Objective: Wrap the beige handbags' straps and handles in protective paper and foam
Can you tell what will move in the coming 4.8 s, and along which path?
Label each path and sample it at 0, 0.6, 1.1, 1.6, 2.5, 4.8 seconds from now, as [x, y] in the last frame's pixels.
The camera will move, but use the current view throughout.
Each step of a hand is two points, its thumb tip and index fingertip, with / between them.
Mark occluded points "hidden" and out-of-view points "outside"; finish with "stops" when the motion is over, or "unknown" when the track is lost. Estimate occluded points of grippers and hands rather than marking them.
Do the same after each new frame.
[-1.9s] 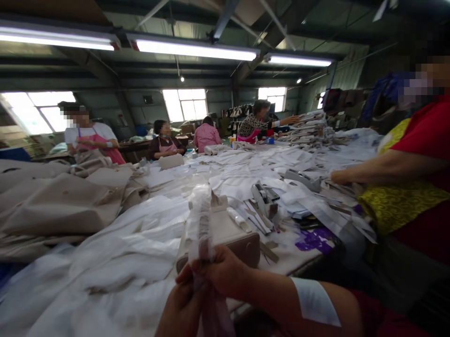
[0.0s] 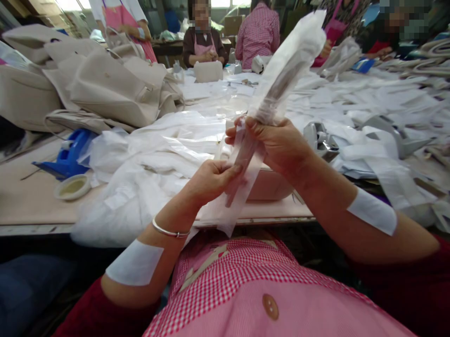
beige handbag: [267, 183] [266, 188] [267, 187] [266, 186] [263, 185] [255, 166]
white foam strap sleeve: [267, 103] [267, 103] [270, 100] [254, 113] [248, 108] outside
left hand: [246, 168]/[242, 181] [247, 169]/[246, 181] [247, 168]/[244, 183] [242, 166]/[241, 179] [233, 174]/[226, 198] unknown
right hand: [240, 121]/[240, 124] [238, 128]/[237, 131] [238, 124]/[237, 127] [241, 143]/[234, 153] [246, 109]/[235, 121] [247, 85]/[249, 91]

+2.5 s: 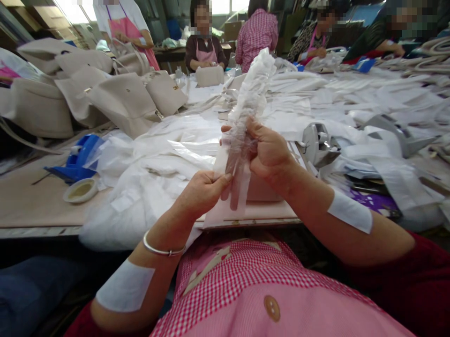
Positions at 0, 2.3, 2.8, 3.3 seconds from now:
beige handbag: [262, 185] [256, 168] [254, 167] [252, 167]
white foam strap sleeve: [246, 112] outside [201, 50] [240, 105]
right hand: [244, 114]/[234, 125] [246, 90]/[248, 95] [267, 125]/[270, 117] [292, 149]/[280, 160]

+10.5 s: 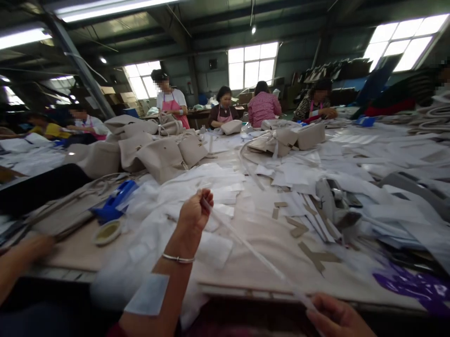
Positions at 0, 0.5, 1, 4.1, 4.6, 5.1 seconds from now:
beige handbag: [162, 157] [162, 157] [162, 157] [174, 135] [227, 149] [247, 225]
white foam strap sleeve: [257, 255] [258, 303] [241, 309] hidden [284, 223] [325, 286]
left hand: [203, 191]/[205, 190] [157, 207]/[164, 205] [255, 267]/[243, 231] [150, 128]/[147, 129] [200, 185]/[203, 174] [230, 262]/[231, 254]

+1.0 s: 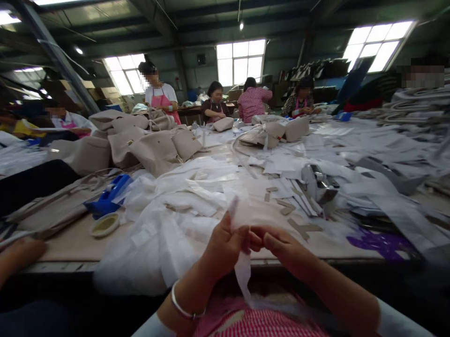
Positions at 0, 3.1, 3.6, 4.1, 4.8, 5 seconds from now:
beige handbag: [156, 152] [168, 127] [222, 136] [243, 203] [243, 206] [238, 207]
white foam strap sleeve: [242, 257] hidden [274, 197] [308, 242] [303, 246] [306, 232]
left hand: [252, 225]/[240, 203] [145, 118]/[142, 120] [200, 167]/[202, 158] [230, 232]/[230, 226] [227, 221]/[234, 198] [234, 215]/[242, 200]

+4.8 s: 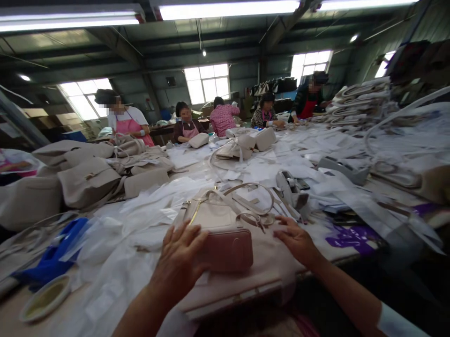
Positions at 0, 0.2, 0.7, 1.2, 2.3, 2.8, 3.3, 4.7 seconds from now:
beige handbag: [221, 234] [219, 235] [219, 233] [238, 254] [219, 251] [235, 252] [240, 252] [225, 249]
white foam strap sleeve: [287, 267] [288, 248] [286, 251] [278, 261] [234, 285] [232, 270] [225, 329] [217, 297]
left hand: [204, 260]/[208, 231] [212, 249]/[219, 229] [205, 231]/[205, 234] [237, 228]/[239, 222] [237, 289]/[239, 293] [202, 283]/[204, 282] [220, 240]/[225, 233] [215, 271]/[213, 279]
right hand: [272, 232]/[272, 236] [270, 207]/[270, 211] [261, 222]/[265, 224] [246, 192]/[248, 201] [232, 230]/[220, 237] [245, 225]/[241, 233] [220, 317]/[220, 330] [229, 219]/[227, 207]

